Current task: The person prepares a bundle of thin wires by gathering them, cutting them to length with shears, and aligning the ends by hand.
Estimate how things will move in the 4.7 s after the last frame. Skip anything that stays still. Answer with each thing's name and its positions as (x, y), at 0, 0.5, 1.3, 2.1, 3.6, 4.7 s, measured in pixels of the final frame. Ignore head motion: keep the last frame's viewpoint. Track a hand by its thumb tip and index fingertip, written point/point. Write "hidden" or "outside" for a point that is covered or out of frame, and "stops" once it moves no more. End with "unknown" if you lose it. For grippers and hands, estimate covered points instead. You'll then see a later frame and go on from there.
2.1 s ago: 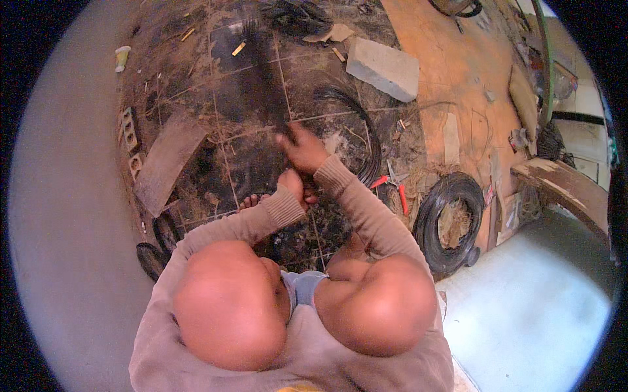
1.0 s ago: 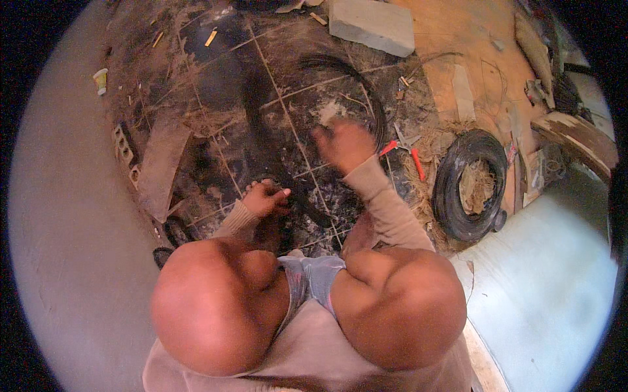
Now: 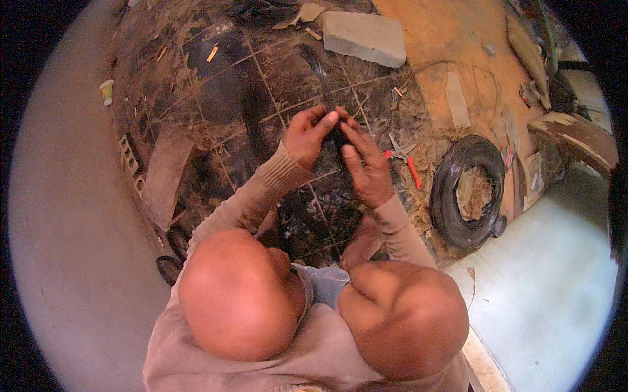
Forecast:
curved bundle of thin black wires: (336, 122) (364, 130) (361, 137) (345, 143) (344, 127) (346, 133)
red-handled shears: (401, 156) (396, 156) (381, 138) (368, 132) (388, 141) (373, 146)
left hand: (339, 118)/(349, 120) (359, 148)/(361, 136) (359, 150)/(356, 144) (347, 142)/(344, 155) (339, 134)/(343, 117) (355, 137)/(351, 130)
right hand: (350, 149)/(352, 128) (377, 162)/(417, 163) (379, 153)/(404, 123) (369, 151)/(381, 131) (387, 138)/(400, 122) (362, 156)/(369, 170)

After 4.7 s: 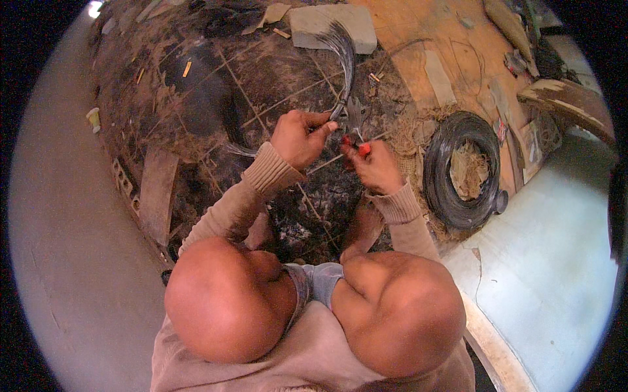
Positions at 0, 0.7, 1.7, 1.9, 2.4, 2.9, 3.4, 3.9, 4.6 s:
curved bundle of thin black wires: (316, 125) (327, 157) (289, 136) (279, 144) (281, 145) (273, 140) (287, 136) (301, 142) (287, 134)
red-handled shears: (354, 134) (348, 155) (357, 147) (354, 139) (330, 149) (359, 144) (379, 146) stops
left hand: (333, 128)/(329, 121) (338, 173)/(330, 158) (294, 116)/(296, 141) (291, 130)/(292, 133) (288, 119)/(289, 145) (276, 107)/(279, 144) (296, 117)/(298, 139) (310, 142)/(315, 122) (299, 121)/(305, 110)
right hand: (345, 146)/(355, 159) (339, 185)/(335, 179) (351, 194)/(343, 163) (351, 185)/(333, 141) (335, 166)/(336, 142) (353, 155)/(369, 141) (318, 119)/(318, 124) (322, 107)/(324, 98) (327, 131)/(330, 129)

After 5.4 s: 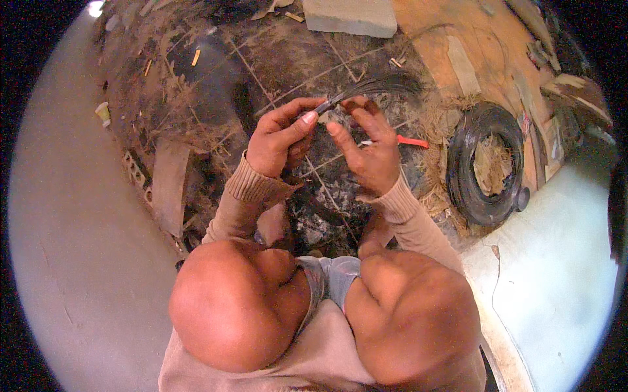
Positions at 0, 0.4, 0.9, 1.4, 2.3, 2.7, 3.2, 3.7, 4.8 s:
curved bundle of thin black wires: (304, 122) (303, 121) (301, 119) (274, 120) (302, 135) (303, 131) (306, 133) (308, 127) (293, 121)
left hand: (314, 114)/(325, 105) (319, 110)/(324, 101) (310, 102)/(309, 90) (276, 108)/(286, 95) (308, 119)/(316, 101) (307, 118)/(317, 99) (308, 119)/(321, 104) (315, 129)/(315, 93) (301, 111)/(308, 98)
right hand: (339, 118)/(343, 111) (348, 115)/(349, 130) (363, 119)/(373, 138) (452, 104)/(462, 108) (357, 106)/(362, 97) (336, 108)/(328, 113) (338, 90)/(328, 90) (327, 108)/(332, 94) (330, 113)/(334, 115)

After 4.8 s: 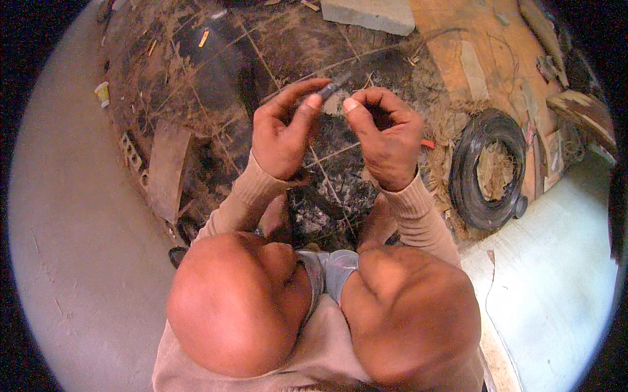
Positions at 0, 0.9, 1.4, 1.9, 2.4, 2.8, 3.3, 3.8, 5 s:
curved bundle of thin black wires: (308, 110) (313, 114) (309, 114) (312, 117) (329, 139) (331, 127) (327, 126) (312, 118) (317, 121)
left hand: (318, 100)/(324, 89) (321, 106)/(326, 92) (320, 107)/(315, 99) (325, 109)/(320, 104) (346, 133)/(349, 125) (345, 127)/(345, 107) (341, 122)/(339, 108) (325, 106)/(331, 104) (325, 107)/(331, 96)
right hand: (348, 106)/(351, 108) (338, 110)/(345, 101) (355, 102)/(360, 97) (360, 97)/(356, 100) (344, 83)/(336, 86) (366, 122)/(376, 110) (370, 120)/(370, 114) (374, 115)/(374, 111) (340, 109)/(335, 106)

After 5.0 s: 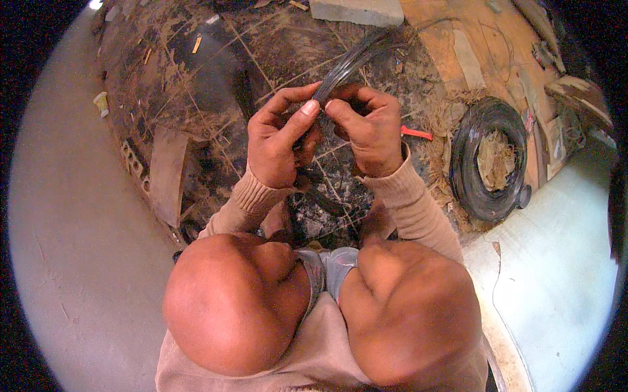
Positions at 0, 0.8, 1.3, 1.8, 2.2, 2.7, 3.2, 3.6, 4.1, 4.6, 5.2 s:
curved bundle of thin black wires: (306, 118) (274, 118) (289, 116) (299, 118) (303, 118) (298, 121) (304, 122) (282, 117) (300, 122) (328, 131) (283, 116)
left hand: (313, 103)/(319, 92) (271, 84)/(293, 80) (293, 96)/(296, 84) (309, 101)/(310, 90) (311, 98)/(316, 90) (289, 99)/(304, 87) (308, 102)/(316, 96) (284, 98)/(288, 93) (313, 116)/(282, 63) (332, 142)/(317, 69) (298, 120)/(295, 109)
right hand: (329, 104)/(324, 102) (292, 136)/(300, 108) (333, 94)/(337, 92) (323, 106)/(327, 101) (324, 110)/(328, 107) (323, 107)/(320, 99) (342, 97)/(344, 92) (372, 92)/(368, 88) (417, 95)/(430, 84) (344, 123)/(341, 113) (509, 59)/(520, 60)

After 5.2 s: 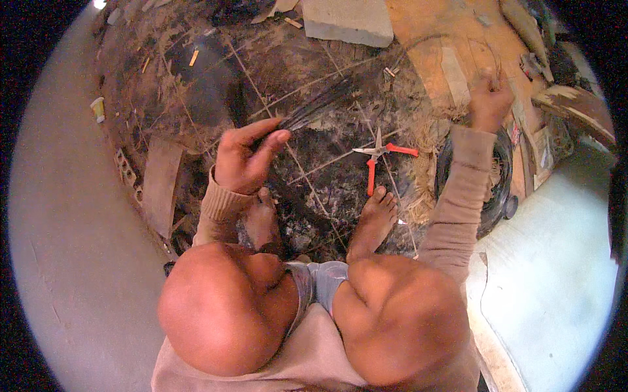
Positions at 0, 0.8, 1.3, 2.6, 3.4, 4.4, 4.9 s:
curved bundle of thin black wires: (270, 135) (289, 160) (306, 161) (316, 138) (323, 139) (353, 133) (344, 132)
left hand: (284, 139)/(281, 128) (262, 165)/(265, 151) (264, 180)/(280, 155) (282, 154)/(271, 141) (294, 151)/(275, 141) (287, 119)/(277, 113) (287, 103)/(280, 105)
right hand: (486, 70)/(497, 70) (341, 164)/(360, 175) (341, 161)/(367, 155) (343, 141)/(364, 129) (319, 148)/(348, 135) (347, 131)/(362, 145) (339, 131)/(355, 146)

